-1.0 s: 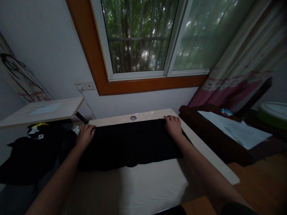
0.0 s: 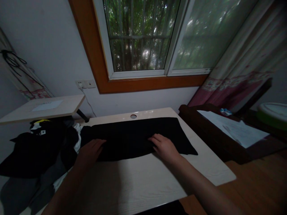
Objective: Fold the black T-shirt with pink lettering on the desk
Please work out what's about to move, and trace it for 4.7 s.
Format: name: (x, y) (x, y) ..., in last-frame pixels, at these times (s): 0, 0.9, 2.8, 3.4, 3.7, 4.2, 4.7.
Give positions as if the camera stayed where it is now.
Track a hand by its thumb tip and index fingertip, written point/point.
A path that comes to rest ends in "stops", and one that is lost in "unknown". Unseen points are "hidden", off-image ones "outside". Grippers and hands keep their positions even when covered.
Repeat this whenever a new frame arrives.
black T-shirt: (133, 139) (135, 138) (138, 150) (137, 150) (136, 147) stops
left hand: (102, 147)/(107, 142) (83, 153)/(89, 147) (84, 149)/(81, 141) (86, 137)/(83, 132) (83, 133)/(77, 131) (86, 135)/(78, 131) (84, 141)/(77, 132)
right hand: (154, 146)/(148, 141) (195, 140)/(190, 139) (188, 134)/(186, 131) (181, 120)/(181, 118) (181, 117)/(182, 116) (178, 117)/(178, 116) (146, 134)/(143, 128)

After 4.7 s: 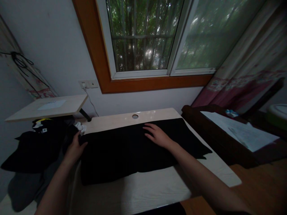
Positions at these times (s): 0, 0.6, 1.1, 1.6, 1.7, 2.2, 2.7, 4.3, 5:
left hand: (86, 140)/(79, 131) (103, 157)/(105, 152) (110, 167)/(116, 157) (96, 160)/(103, 152) (94, 159)/(102, 150) (93, 151)/(102, 143) (88, 154)/(98, 145) (83, 129)/(78, 123) (88, 148)/(79, 138)
right hand: (147, 134)/(144, 128) (143, 162)/(139, 151) (136, 162)/(133, 158) (136, 157)/(134, 155) (136, 156)/(134, 156) (122, 172)/(123, 149) (135, 144)/(131, 138) (128, 169)/(128, 169) (157, 168)/(150, 162)

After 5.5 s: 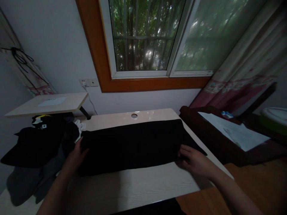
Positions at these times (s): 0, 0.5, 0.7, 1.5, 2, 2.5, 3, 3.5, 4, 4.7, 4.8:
black T-shirt: (136, 146) (136, 146) (136, 146) (133, 132) (131, 130) (132, 132) (133, 133) (132, 132) (132, 132) stops
left hand: (88, 148)/(82, 137) (92, 150)/(84, 141) (96, 149)/(90, 137) (94, 131)/(95, 125) (88, 133)/(86, 126) (84, 137)/(85, 131) (102, 151)/(105, 144) (99, 144)/(103, 140) (100, 146)/(103, 140) (92, 154)/(97, 146) (90, 153)/(95, 147)
right hand: (186, 161)/(179, 159) (188, 146)/(190, 142) (184, 143)/(185, 138) (168, 128)/(166, 123) (170, 126)/(174, 121) (178, 129)/(181, 126) (181, 135)/(180, 129) (182, 137)/(181, 132) (183, 145)/(175, 135) (189, 146)/(183, 141) (190, 145)/(184, 141)

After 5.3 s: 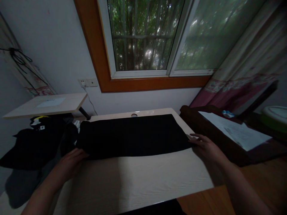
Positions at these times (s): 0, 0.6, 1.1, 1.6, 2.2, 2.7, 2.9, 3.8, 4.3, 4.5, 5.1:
black T-shirt: (133, 136) (133, 136) (133, 136) (136, 136) (141, 141) (140, 141) (138, 144) (140, 152) stops
left hand: (81, 160)/(88, 157) (108, 157)/(111, 142) (89, 155)/(99, 143) (90, 141)/(101, 132) (94, 131)/(92, 122) (108, 131)/(101, 123) (106, 127)/(102, 119) (109, 133)/(104, 127) (110, 128)/(110, 123) (111, 126)/(112, 122) (120, 129)/(116, 122)
right hand: (195, 146)/(189, 142) (164, 128)/(160, 126) (154, 120)/(154, 116) (163, 125)/(165, 125) (174, 141)/(172, 136) (160, 141)/(155, 131) (157, 149)/(151, 139) (167, 150)/(159, 139) (144, 129)/(142, 124) (139, 124)/(136, 122) (149, 126)/(149, 121)

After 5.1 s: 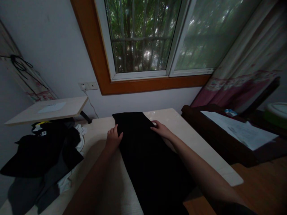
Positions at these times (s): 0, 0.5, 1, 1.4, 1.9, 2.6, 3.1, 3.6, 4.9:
black T-shirt: (144, 156) (144, 157) (135, 157) (136, 158) (134, 158) stops
left hand: (122, 132)/(117, 124) (128, 154)/(124, 136) (116, 155)/(115, 141) (121, 179)/(120, 151) (108, 158)/(108, 144) (121, 148)/(121, 139) (110, 142)/(111, 134) (125, 132)/(125, 125) unknown
right hand: (151, 128)/(151, 123) (161, 153)/(156, 145) (159, 158)/(158, 156) (167, 175)/(157, 165) (160, 149)/(157, 150) (141, 144)/(141, 135) (151, 135)/(148, 128) (129, 132)/(129, 125) (130, 135)/(133, 128)

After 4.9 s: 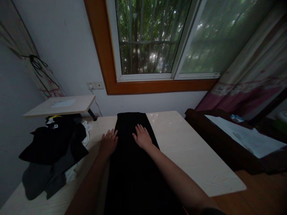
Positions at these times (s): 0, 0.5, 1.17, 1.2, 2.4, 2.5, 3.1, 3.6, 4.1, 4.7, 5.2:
right hand: (133, 134)/(136, 127) (150, 131)/(150, 125) (153, 134)/(152, 129) (153, 134)/(152, 129) (153, 133)/(152, 128) (154, 132)/(152, 127) (133, 123)/(133, 118) (148, 119)/(148, 116) (155, 135)/(150, 128) (159, 162)/(152, 157) (158, 163)/(152, 158)

